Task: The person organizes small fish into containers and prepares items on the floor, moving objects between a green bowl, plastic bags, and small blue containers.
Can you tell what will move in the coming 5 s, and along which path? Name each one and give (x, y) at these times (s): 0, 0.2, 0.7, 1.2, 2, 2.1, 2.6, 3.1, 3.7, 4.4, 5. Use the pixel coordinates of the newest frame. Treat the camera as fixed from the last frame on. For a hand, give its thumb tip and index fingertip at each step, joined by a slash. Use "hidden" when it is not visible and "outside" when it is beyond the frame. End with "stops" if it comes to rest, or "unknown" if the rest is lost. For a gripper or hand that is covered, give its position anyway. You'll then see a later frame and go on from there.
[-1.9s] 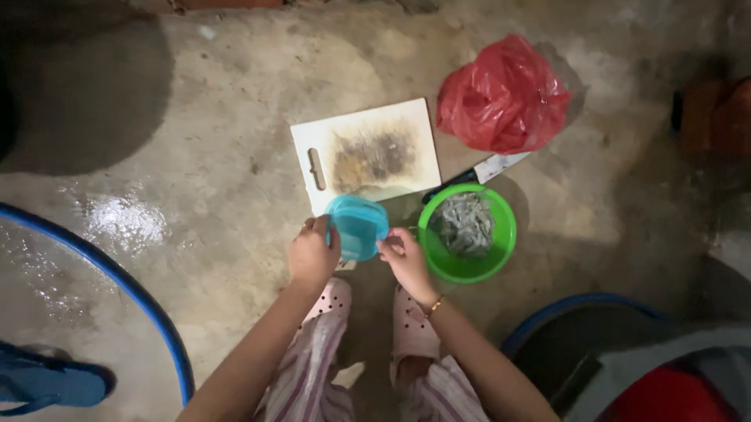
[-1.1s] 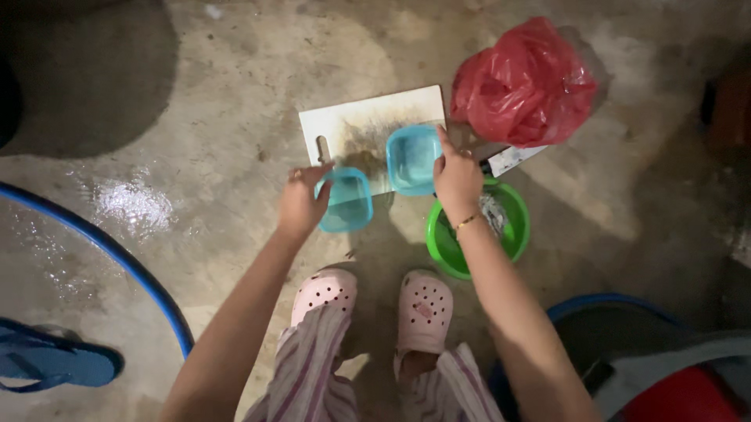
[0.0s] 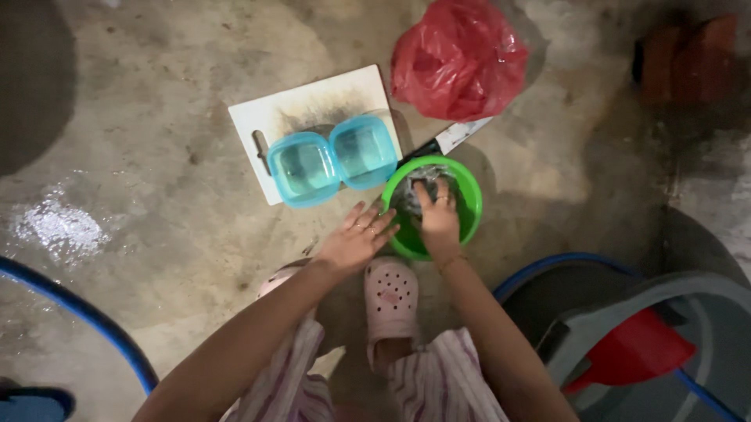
handful of small gray fish: (422, 191) (424, 195) (404, 159) (416, 205) (401, 197) (359, 187) (405, 216) (405, 216) (404, 204) (404, 209) (414, 197)
left hand: (374, 244)/(397, 224) (371, 249)/(393, 228) (348, 253)/(373, 221) (354, 241)/(366, 211) (304, 217)/(297, 187) (297, 212)/(286, 180) (284, 199)/(272, 182) (311, 186)/(279, 164) (369, 239)/(373, 205) (339, 212)/(331, 177) (377, 193)/(369, 159)
right hand: (412, 220)/(417, 185) (413, 222)/(414, 195) (392, 170)/(398, 150) (416, 200)/(421, 180) (387, 210)/(386, 195) (346, 205)/(345, 189) (371, 159)/(359, 145) (406, 181)/(402, 168) (402, 212)/(404, 193) (375, 149)/(373, 137) (405, 227)/(427, 181)

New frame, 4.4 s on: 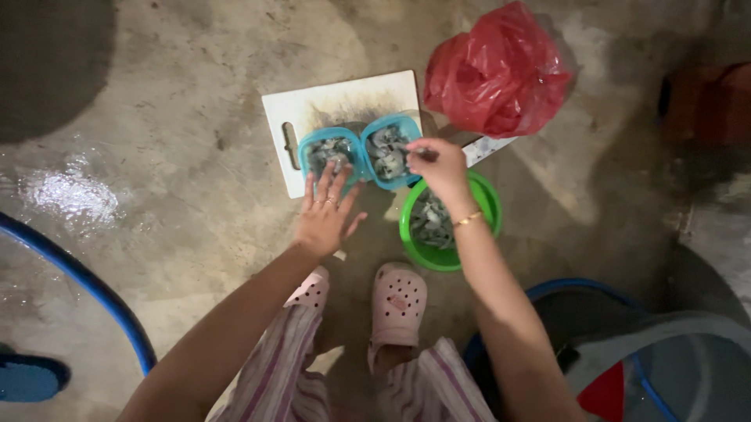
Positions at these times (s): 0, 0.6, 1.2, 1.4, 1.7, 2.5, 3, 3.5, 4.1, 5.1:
handful of small gray fish: (431, 220) (438, 209) (428, 210) (377, 191) (424, 225) (415, 204) (424, 228) (418, 217) (434, 213) (421, 221)
left hand: (364, 215)/(362, 180) (403, 201)/(399, 166) (335, 221)/(340, 184) (312, 204)/(306, 167) (330, 209)/(319, 172) (344, 205)/(317, 160) (355, 223)/(350, 188) (373, 219)/(380, 182) (371, 222)/(382, 183) (371, 198)/(377, 156)
right hand: (409, 158)/(408, 145) (424, 237)/(453, 194) (423, 217)/(428, 197) (370, 204)/(373, 174) (421, 218)/(429, 199) (402, 214)/(406, 192) (401, 172)/(400, 154) (408, 232)/(423, 203) (434, 198)/(435, 192) (419, 231)/(425, 214)

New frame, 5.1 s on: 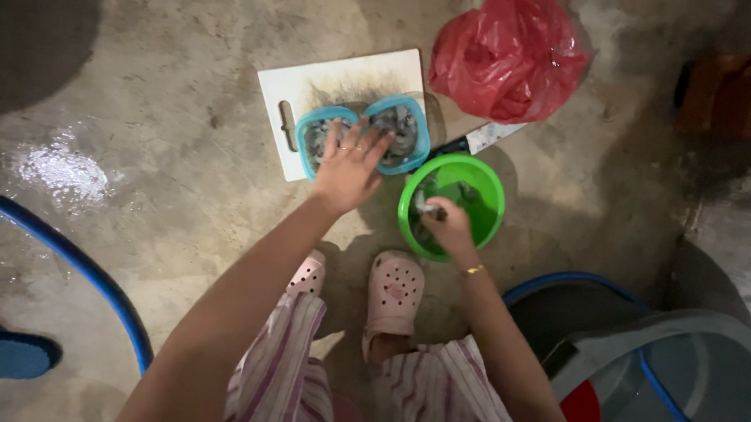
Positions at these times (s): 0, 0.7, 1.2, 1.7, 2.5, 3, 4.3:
handful of small gray fish: (426, 206) (423, 214) (421, 204) (418, 182) (427, 221) (417, 210) (423, 210)
left hand: (376, 180)/(385, 136) (324, 194)/(331, 156) (341, 216)/(355, 172) (320, 195)/(322, 150) (329, 197)/(331, 164) (345, 218)/(357, 185) (392, 195)/(400, 157)
right hand: (424, 217)/(430, 200) (424, 185)/(425, 169) (412, 214)/(419, 192) (404, 191)/(406, 177) (424, 170)/(420, 152) (412, 226)/(422, 202) (447, 156)/(447, 146)

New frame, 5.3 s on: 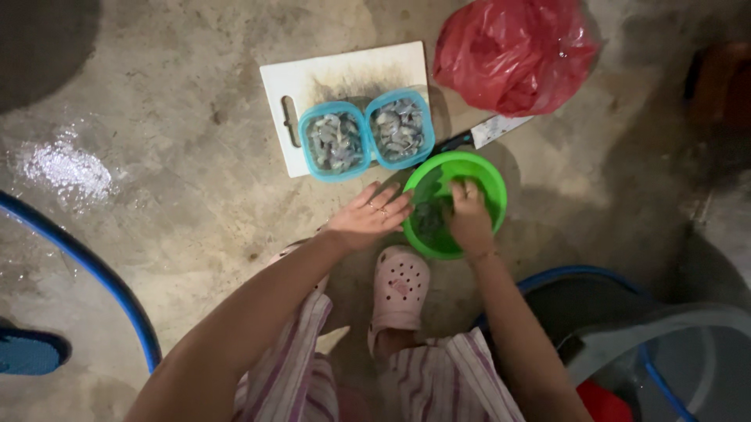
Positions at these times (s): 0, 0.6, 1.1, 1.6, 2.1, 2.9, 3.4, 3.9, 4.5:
handful of small gray fish: (431, 217) (420, 226) (426, 228) (350, 130) (353, 142) (393, 119) stops
left hand: (397, 228)/(411, 203) (395, 225)/(405, 202) (393, 221)/(408, 200) (325, 163)/(323, 133) (334, 164)/(337, 129) (342, 183)/(352, 150) (333, 171)/(340, 143) (328, 167)/(326, 115) (324, 162)/(321, 148)
right hand: (442, 207)/(448, 185) (413, 223)/(415, 221) (412, 222)/(418, 223) (362, 143)/(367, 120) (362, 150)/(363, 134) (429, 118)/(428, 106) (416, 139)/(410, 131) (343, 156)/(343, 132) (369, 144)/(357, 129)

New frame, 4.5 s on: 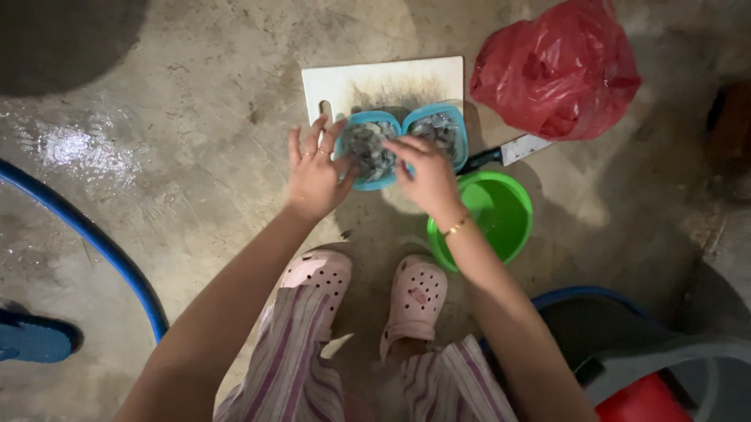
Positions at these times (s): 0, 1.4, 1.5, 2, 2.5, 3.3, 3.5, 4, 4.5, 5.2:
small blue plastic container: (371, 150) (358, 129) (358, 125) (357, 129) (358, 130) (357, 130) (352, 119) hidden hidden hidden
small blue plastic container: (437, 137) (439, 122) (426, 120) (425, 125) (425, 125) (425, 125) (448, 116) hidden hidden hidden
handful of small gray fish: (437, 134) (440, 122) (425, 122) (423, 125) (423, 125) (422, 125) (444, 109) hidden hidden hidden
left hand: (353, 175)/(351, 161) (338, 147)/(334, 145) (338, 144)/(331, 140) (329, 155)/(323, 147) (329, 157)/(325, 149) (341, 173)/(346, 161) (327, 177)/(336, 161) unknown
right hand: (399, 161)/(389, 145) (462, 138)/(463, 139) (454, 139)/(462, 135) (418, 179)/(418, 177) (405, 191)/(415, 189) (429, 164)/(425, 148) (449, 173)/(445, 152) unknown

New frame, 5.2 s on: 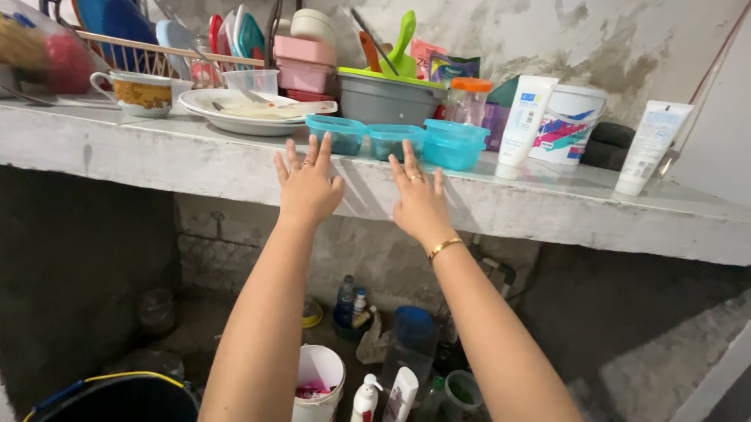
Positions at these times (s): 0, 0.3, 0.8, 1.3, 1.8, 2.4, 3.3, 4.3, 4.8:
small blue plastic container: (455, 135) (455, 135) (455, 135) (460, 121) (445, 108) (482, 88) (523, 200) outside outside
small blue plastic container: (452, 154) (452, 154) (452, 154) (449, 151) (418, 150) (430, 146) (422, 141) hidden hidden
left hand: (333, 179)/(321, 132) (362, 236)/(369, 195) (394, 218)/(401, 178) (402, 233)/(389, 182) (435, 183)/(384, 143) (444, 176)/(401, 138) (510, 270)/(474, 194) outside outside
right hand: (403, 200)/(393, 154) (407, 274)/(378, 248) (452, 150)/(450, 116) (468, 142)/(468, 128) (472, 128)/(479, 114) (504, 131)/(518, 115) (551, 242)/(552, 227) outside outside

